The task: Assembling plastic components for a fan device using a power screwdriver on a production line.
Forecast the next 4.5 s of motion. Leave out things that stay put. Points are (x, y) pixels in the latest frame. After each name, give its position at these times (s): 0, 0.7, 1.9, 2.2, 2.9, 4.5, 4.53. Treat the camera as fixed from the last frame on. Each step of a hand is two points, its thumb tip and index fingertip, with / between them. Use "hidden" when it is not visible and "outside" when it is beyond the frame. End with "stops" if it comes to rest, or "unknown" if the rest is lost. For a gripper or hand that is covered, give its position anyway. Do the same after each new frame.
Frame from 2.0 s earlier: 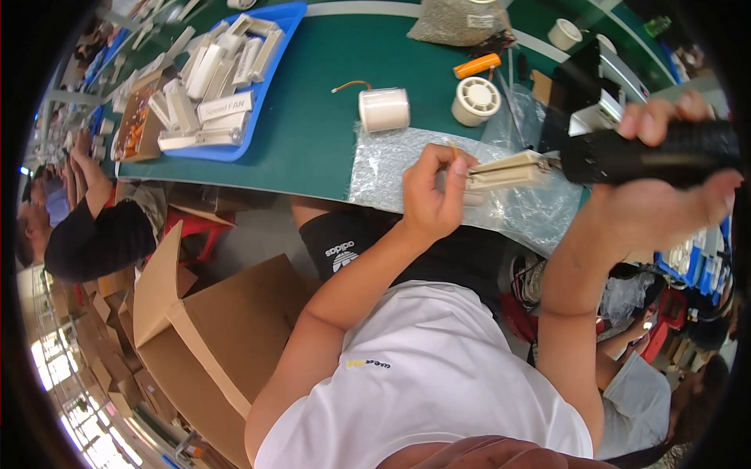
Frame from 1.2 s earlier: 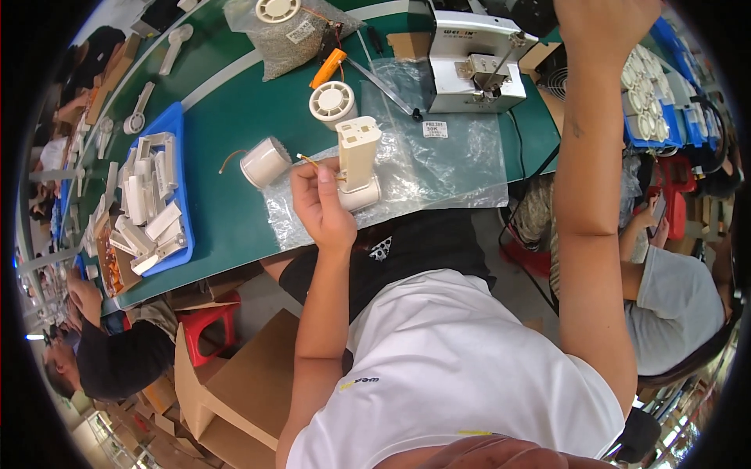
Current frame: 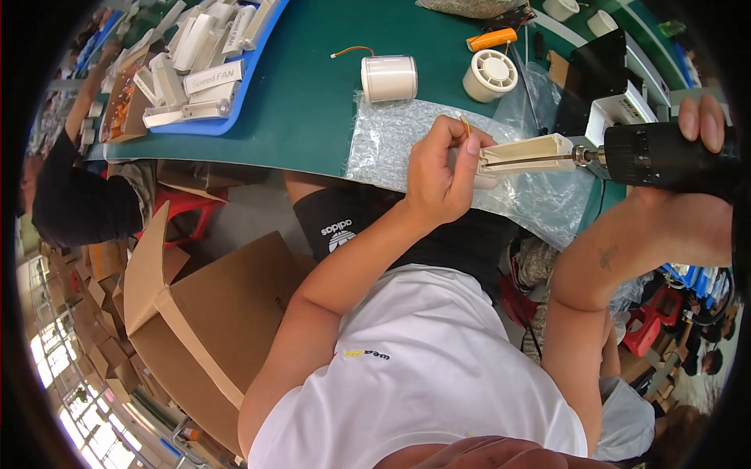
black power screwdriver: (669, 156) (672, 165) (669, 170) (697, 165) (714, 166) (733, 206) hidden
white fan head with attached handle: (514, 159) (518, 166) (513, 168) (509, 162) (488, 151) (511, 168) (506, 166)
left hand: (472, 139)/(469, 143) (473, 144)/(470, 146) (474, 142)/(473, 143) (469, 138)/(466, 141) (456, 131)/(455, 133) (479, 147)/(478, 148) (477, 149)/(476, 150)

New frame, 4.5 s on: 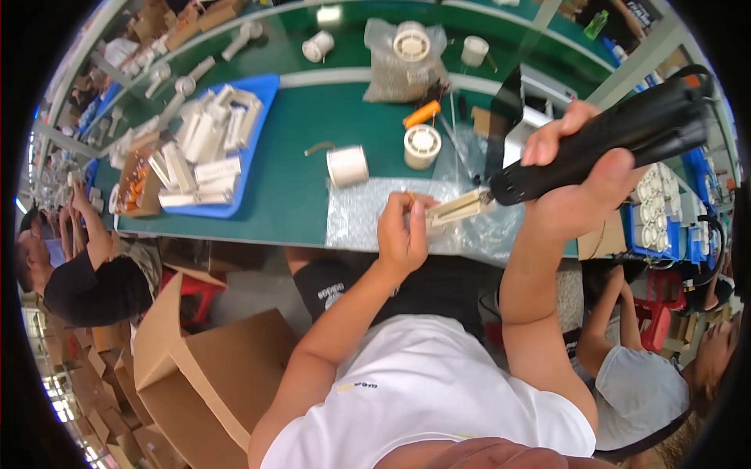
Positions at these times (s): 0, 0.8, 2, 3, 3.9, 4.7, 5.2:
black power screwdriver: (601, 143) (618, 143) (627, 121) stops
white fan head with attached handle: (448, 212) (311, 78) hidden hidden hidden hidden hidden
white cylindrical fan head: hidden hidden (350, 200) (289, 242) (371, 220) (398, 221) (400, 214)
white Speed FAN handle shell: (218, 169) (218, 169) (218, 169) (334, 161) (455, 211) (425, 201) (431, 189)
left hand: (421, 205)/(423, 206) (292, 75)/(299, 79) (333, 226)/(338, 152) (317, 255)/(270, 210) (384, 247)/(374, 188) (417, 240)/(393, 189) (404, 235)/(397, 191)
right hand: (633, 166)/(640, 106) (650, 166)/(626, 110) (348, 218)/(348, 152) (366, 151)/(342, 143) (488, 191)/(460, 191) (436, 217)/(436, 159) (423, 213)/(416, 181)

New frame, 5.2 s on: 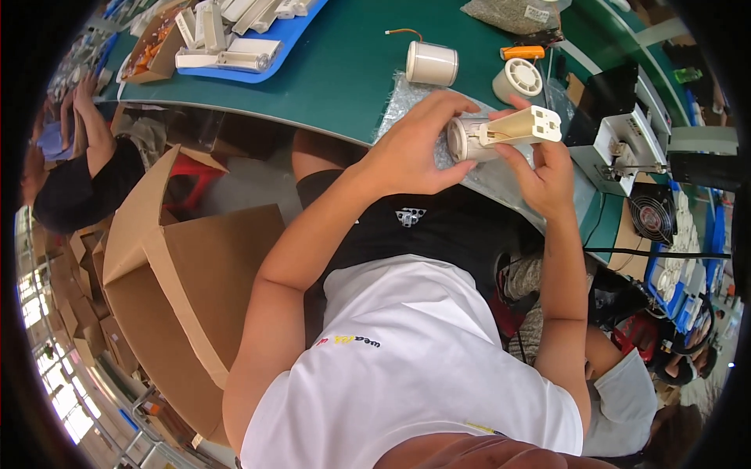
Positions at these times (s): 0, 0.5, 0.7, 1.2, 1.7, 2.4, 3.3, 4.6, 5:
black power screwdriver: (706, 170) (706, 170) (706, 170) (706, 170) (706, 170) (706, 170) (706, 170) (700, 159) (688, 201)
white cylindrical fan head: (469, 140) (469, 144) (468, 146) (469, 148) (465, 148) (474, 151) (467, 153) (481, 153) (490, 153)
white Speed FAN handle shell: (520, 127) (503, 121) (501, 117) (502, 121) (501, 128) (518, 146) (507, 148) (521, 138) (538, 138)
left hand: (465, 164)/(474, 113) (460, 166)/(470, 119) (459, 168)/(470, 119) (458, 168)/(472, 121) (455, 169)/(470, 121) (472, 165)/(482, 151) (462, 139)/(473, 135) (459, 106)/(471, 127) (470, 108)/(476, 130)
right hand: (495, 148)/(499, 112) (496, 152)/(499, 111) (496, 154)/(500, 111) (493, 159)/(503, 125) (489, 163)/(500, 128) (496, 165)/(507, 136) (491, 170)/(494, 140) unknown

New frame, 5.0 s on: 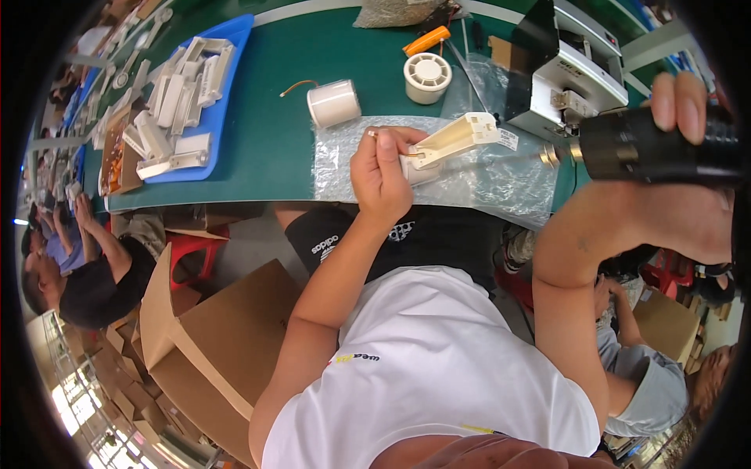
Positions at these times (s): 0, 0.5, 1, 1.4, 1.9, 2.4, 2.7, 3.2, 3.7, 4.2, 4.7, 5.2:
black power screwdriver: (651, 144) (610, 86) (609, 101) (670, 159) (649, 82) hidden hidden hidden (706, 190) (658, 80) (647, 130) (626, 123)
white Speed FAN handle shell: (455, 138) (461, 144) (456, 145) (439, 138) (440, 144) (469, 148) (466, 151) (466, 151) (444, 139) (447, 144) (464, 148) (467, 152)
left hand: (382, 134)/(402, 149) (390, 138)/(409, 153) (392, 136)/(407, 151) (373, 134)/(393, 152) (379, 137)/(395, 153) (397, 142)/(412, 154) (398, 142)/(413, 156) (398, 141)/(413, 153) (378, 138)/(399, 154) (381, 138)/(399, 155) (401, 142)/(416, 147) (404, 143)/(419, 150)

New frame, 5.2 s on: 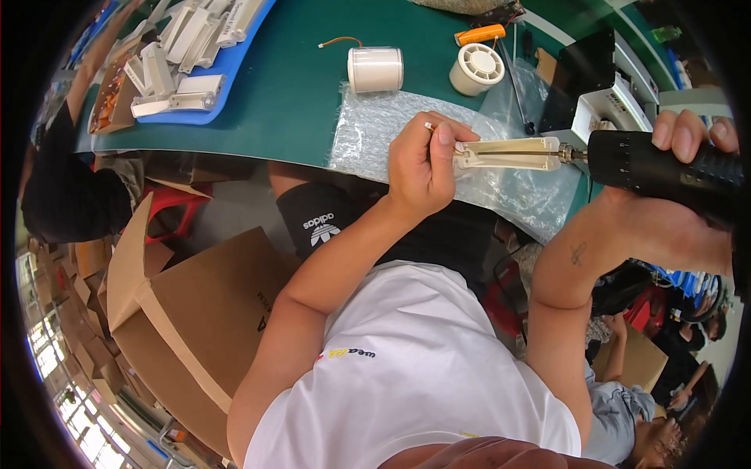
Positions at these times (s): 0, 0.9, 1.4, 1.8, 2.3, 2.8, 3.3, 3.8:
black power screwdriver: (663, 170) (657, 168) (666, 173) (661, 174) (661, 169) (703, 177) (709, 143) hidden
white cylindrical fan head: (461, 164) (462, 163) (462, 163) (461, 162) (462, 160) (462, 154) (464, 152) outside
white Speed FAN handle shell: (508, 154) (512, 155) (512, 156) (511, 152) (509, 150) (504, 140) (505, 133) outside
left hand: (447, 127)/(457, 139) (446, 127)/(452, 142) (443, 128)/(450, 144) (442, 127)/(450, 141) (443, 124)/(450, 140) (441, 115)/(454, 128) (449, 109)/(462, 125) outside

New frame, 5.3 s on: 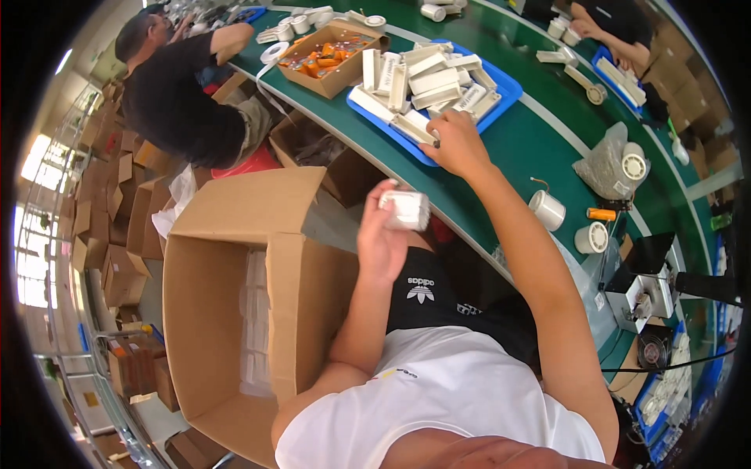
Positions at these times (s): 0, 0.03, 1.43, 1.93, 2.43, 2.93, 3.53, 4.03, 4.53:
white cylindrical fan head: (405, 210) (409, 216) (546, 289) (560, 283) (555, 284) (556, 284) (554, 284) (549, 286) (547, 289)
white Speed FAN handle shell: (414, 130) (414, 130) (615, 311) (606, 297) (588, 286) (586, 281) (581, 279) (562, 273) (566, 294)
left hand: (380, 201)/(383, 177) (388, 206)/(392, 183) (553, 294)/(564, 279) (557, 303)/(572, 264) (548, 300)/(559, 268) (550, 301)/(562, 267) (548, 303)/(559, 270) (542, 302)/(553, 275) (539, 294)/(557, 274)
right hand: (425, 147)/(430, 132) (426, 147)/(432, 132) (607, 298)/(611, 292) (584, 301)/(604, 277) (563, 295)/(587, 270) (566, 295)/(587, 263) (566, 296)/(584, 262) (559, 297)/(574, 273) (550, 299)/(568, 279)

